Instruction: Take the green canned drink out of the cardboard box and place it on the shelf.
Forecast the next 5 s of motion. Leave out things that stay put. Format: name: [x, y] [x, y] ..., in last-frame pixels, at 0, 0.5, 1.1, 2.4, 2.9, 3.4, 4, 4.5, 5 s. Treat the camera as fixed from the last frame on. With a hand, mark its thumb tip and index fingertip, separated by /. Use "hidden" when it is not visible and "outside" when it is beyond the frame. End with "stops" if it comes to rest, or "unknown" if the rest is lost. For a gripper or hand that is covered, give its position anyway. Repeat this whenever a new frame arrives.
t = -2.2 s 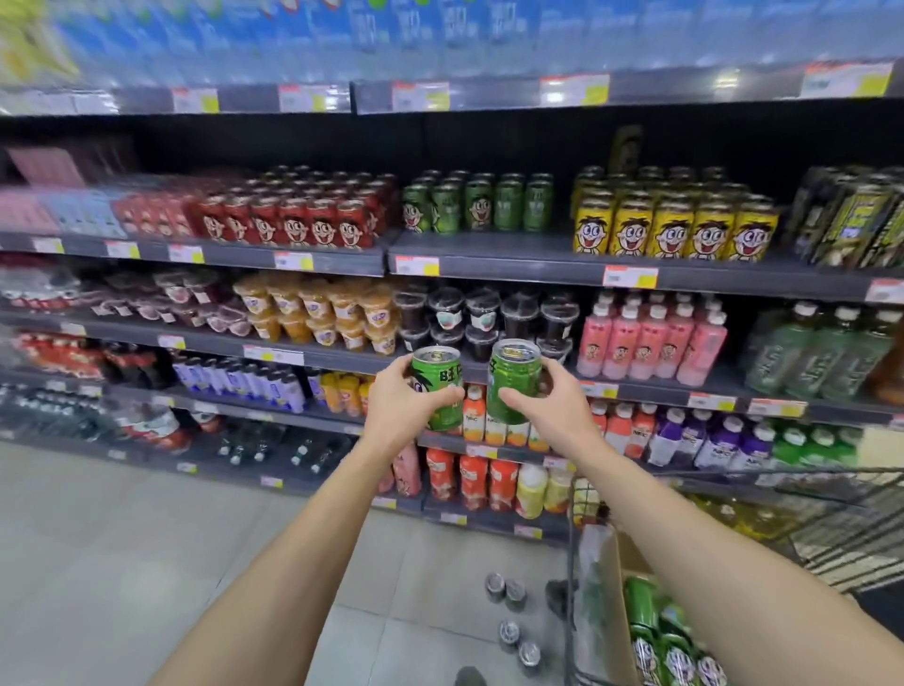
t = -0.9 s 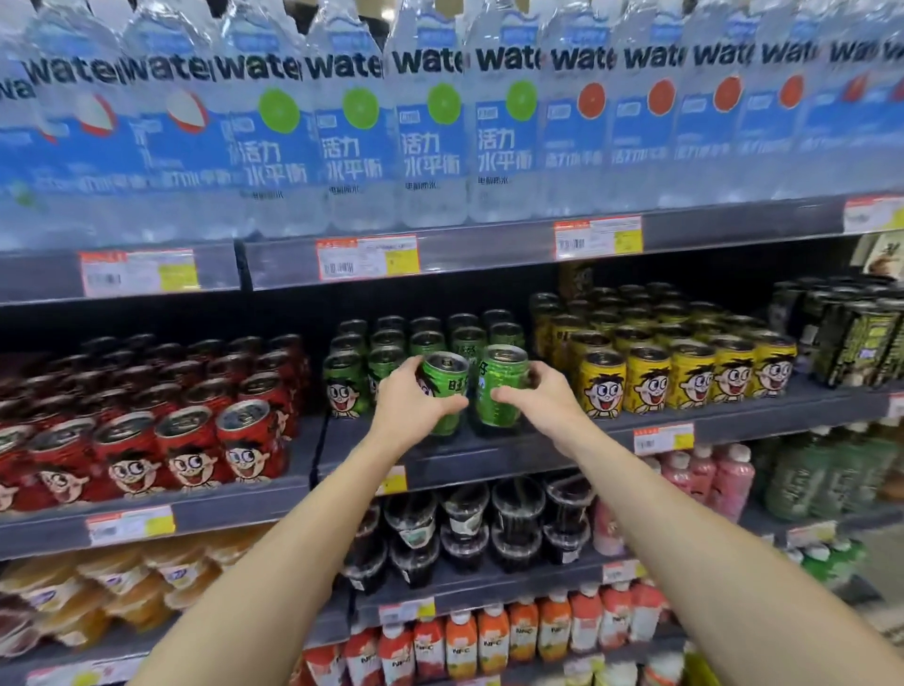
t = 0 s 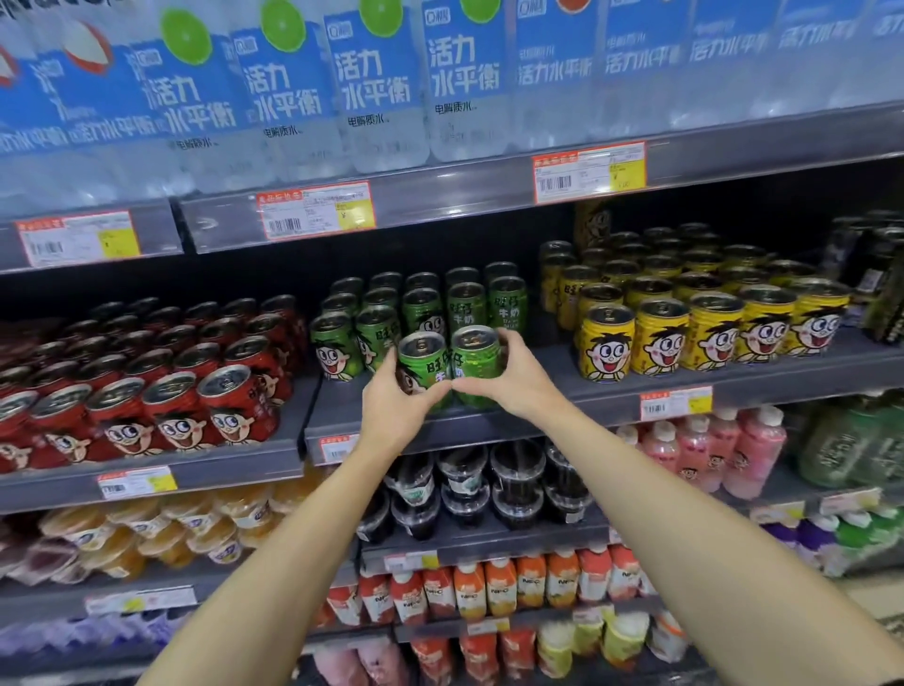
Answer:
green cartoon drink can: [424, 368] [426, 349] [423, 331] stops
green cartoon drink can: [476, 365] [481, 361] [481, 361] [480, 351] [474, 330] [469, 325] stops
left hand: [451, 380]/[410, 344] [444, 358]/[401, 344] [435, 343]/[399, 334] [431, 393]/[425, 387] [431, 394]/[424, 387] [433, 395]/[425, 383] [446, 432]/[422, 402] [513, 618]/[493, 585] outside
right hand: [448, 384]/[490, 333] [462, 382]/[497, 339] [464, 384]/[495, 341] [462, 369]/[500, 330] [463, 348]/[494, 320] [462, 351]/[488, 330] [457, 412]/[474, 389] [534, 588]/[559, 554] outside

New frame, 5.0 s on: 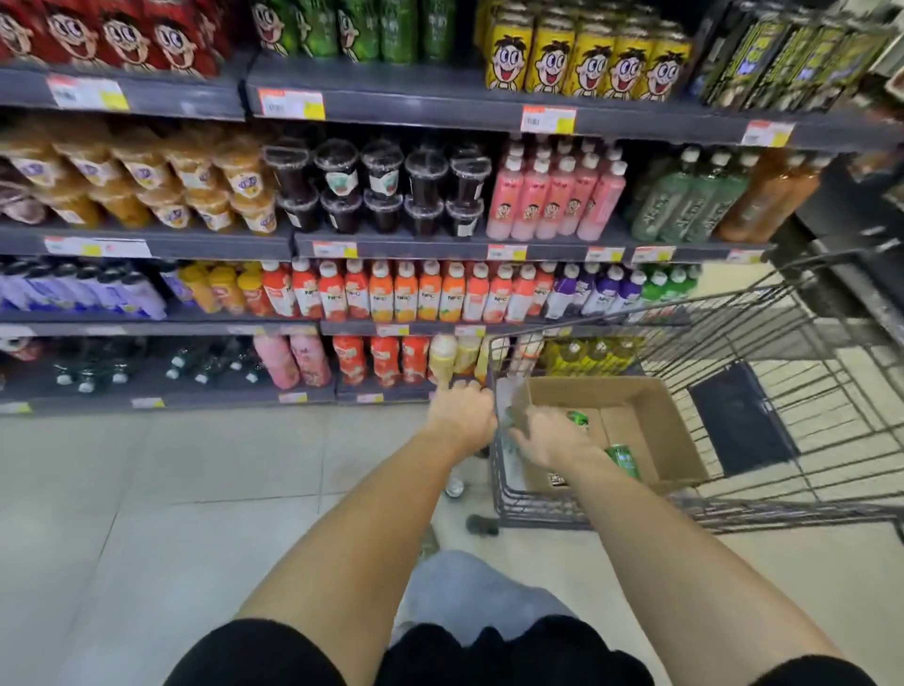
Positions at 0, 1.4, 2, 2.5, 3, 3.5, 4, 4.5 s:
green cartoon drink can: hidden [570, 402] [552, 424] [556, 422] [533, 393] [366, 294] [273, 168] [317, 38]
green cartoon drink can: hidden [596, 405] [579, 419] [592, 413] [575, 398] [443, 288] [353, 124] [379, 22]
left hand: [487, 408]/[477, 398] [587, 416]/[578, 422] [555, 430]/[536, 413] [570, 432]/[536, 417] [556, 405]/[525, 390] [413, 315]/[366, 286] [315, 179]/[270, 140] [338, 57]/[318, 6]
right hand: [511, 427]/[527, 424] [603, 436]/[612, 450] [564, 419]/[570, 431] [575, 416]/[585, 424] [559, 397]/[567, 401] [427, 283]/[437, 281] [338, 112]/[350, 118] outside/[382, 23]

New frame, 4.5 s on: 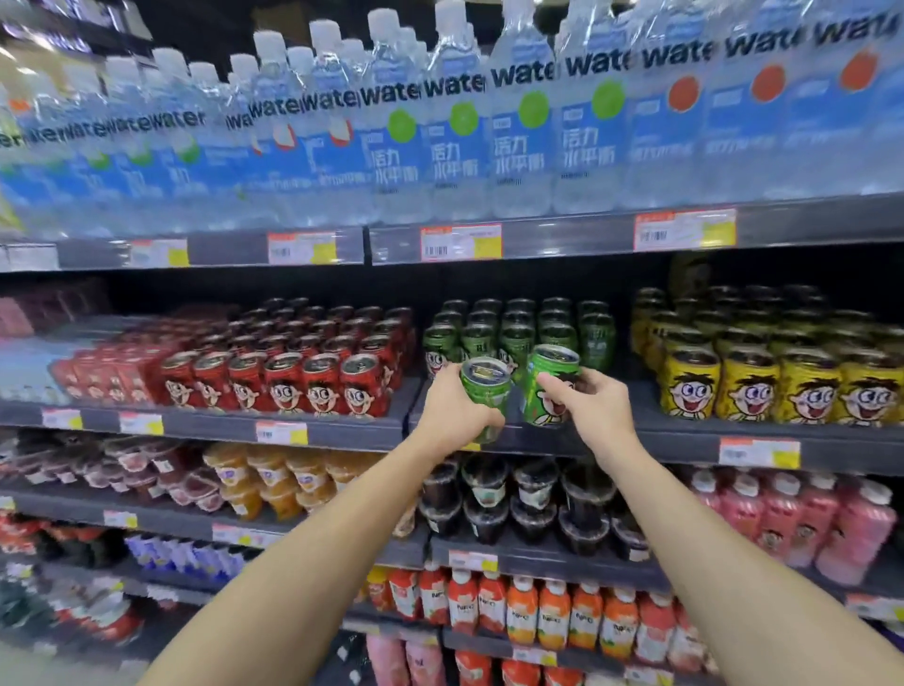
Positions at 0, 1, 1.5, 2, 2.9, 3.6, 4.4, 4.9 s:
green cartoon drink can: [483, 397] [479, 377] [481, 379] [482, 382] [479, 380] [466, 378] [435, 368] [436, 364]
green cartoon drink can: [548, 385] [524, 378] [559, 374] [599, 355] stops
left hand: [504, 423]/[488, 380] [501, 395]/[462, 365] [498, 393]/[460, 366] [495, 395]/[457, 366] [497, 397]/[464, 372] [483, 396]/[452, 372] [454, 381]/[422, 365] [455, 377]/[420, 363]
right hand: [538, 374]/[548, 376] [506, 391]/[534, 368] [545, 383]/[568, 369] [583, 364]/[619, 352] [550, 378]/[577, 372] [509, 402]/[526, 413] stops

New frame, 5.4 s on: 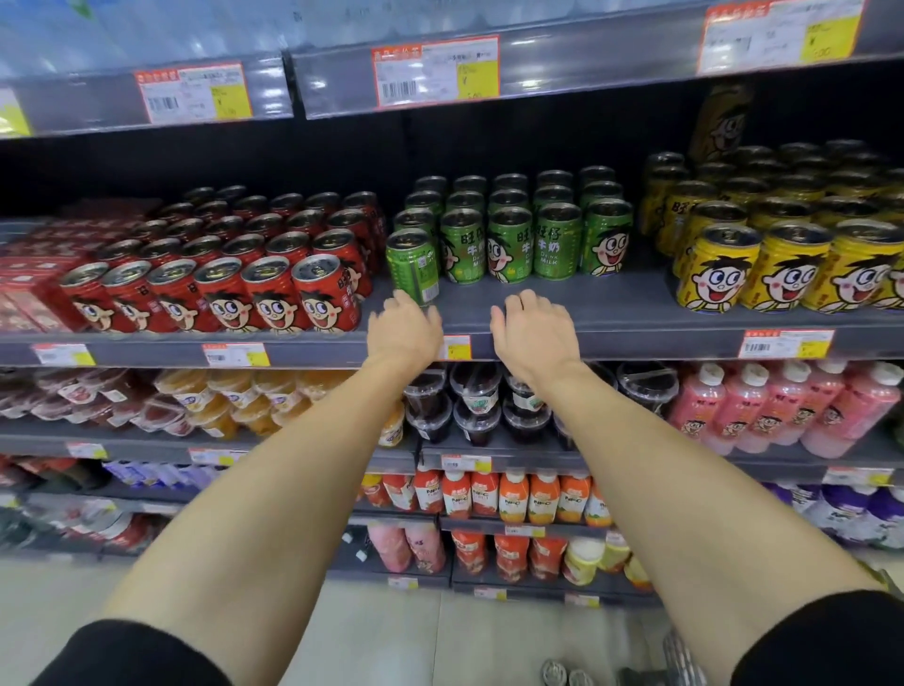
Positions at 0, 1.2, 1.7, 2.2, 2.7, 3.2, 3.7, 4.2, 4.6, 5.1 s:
left hand: [431, 306]/[399, 301] outside outside outside outside outside outside outside outside outside
right hand: [497, 313]/[516, 316] outside outside outside outside outside outside outside outside outside

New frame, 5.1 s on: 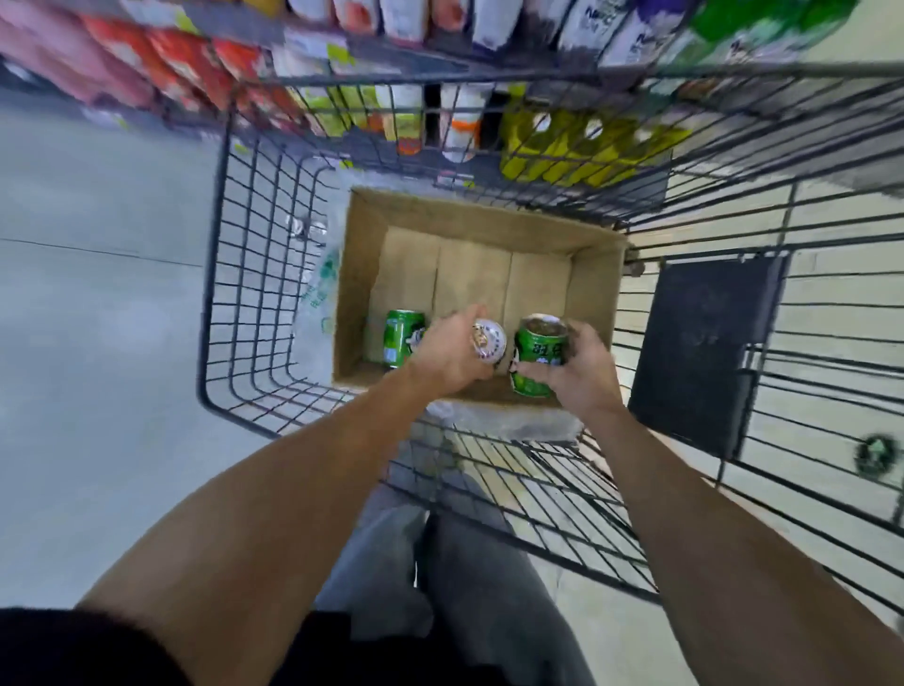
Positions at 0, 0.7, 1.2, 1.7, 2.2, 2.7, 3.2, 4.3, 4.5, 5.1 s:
green cartoon drink can: [477, 344] [434, 519] outside hidden hidden hidden hidden hidden hidden hidden
green cartoon drink can: [538, 355] [571, 484] [110, 535] hidden hidden hidden hidden hidden hidden hidden
left hand: [491, 373]/[484, 320] [472, 498]/[423, 411] unknown
right hand: [513, 369]/[555, 336] [525, 518]/[601, 401] outside/[147, 306] unknown

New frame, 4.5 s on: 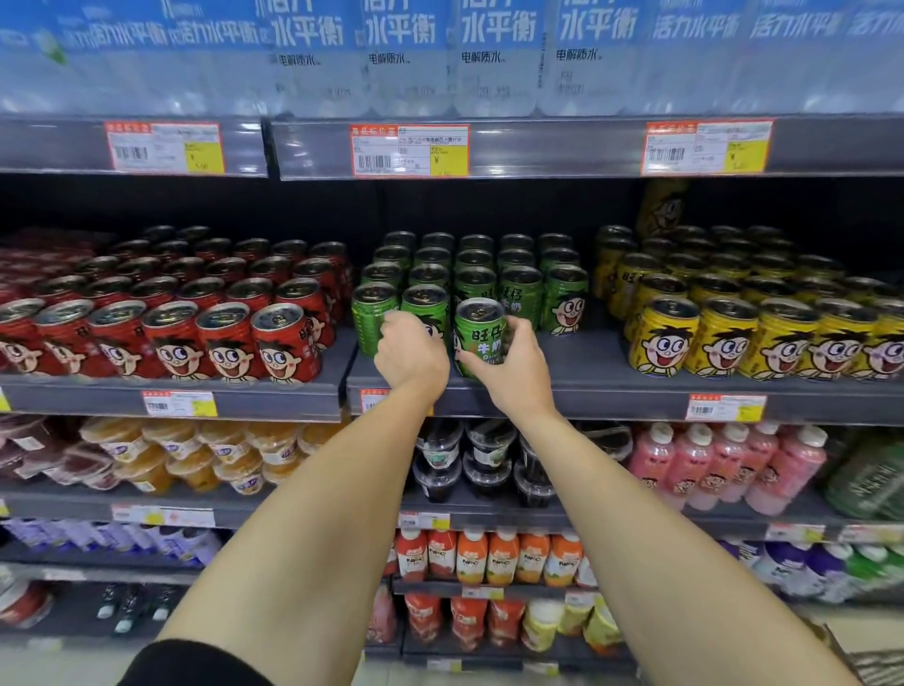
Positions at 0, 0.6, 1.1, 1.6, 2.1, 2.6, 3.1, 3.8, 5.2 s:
green cartoon drink can: [479, 335] [479, 336] [480, 339] [479, 326] [474, 317] [475, 321] [475, 321] hidden hidden
left hand: [434, 335]/[401, 328] [443, 348]/[416, 346] [443, 398]/[421, 384] [443, 396]/[421, 378] [457, 399]/[422, 370] [455, 412]/[424, 360] [547, 621]/[520, 578] outside outside
right hand: [458, 351]/[500, 321] [458, 352]/[500, 321] [460, 352]/[501, 329] [461, 338]/[501, 319] [459, 330]/[496, 309] [474, 359]/[502, 334] [555, 622]/[571, 577] outside outside

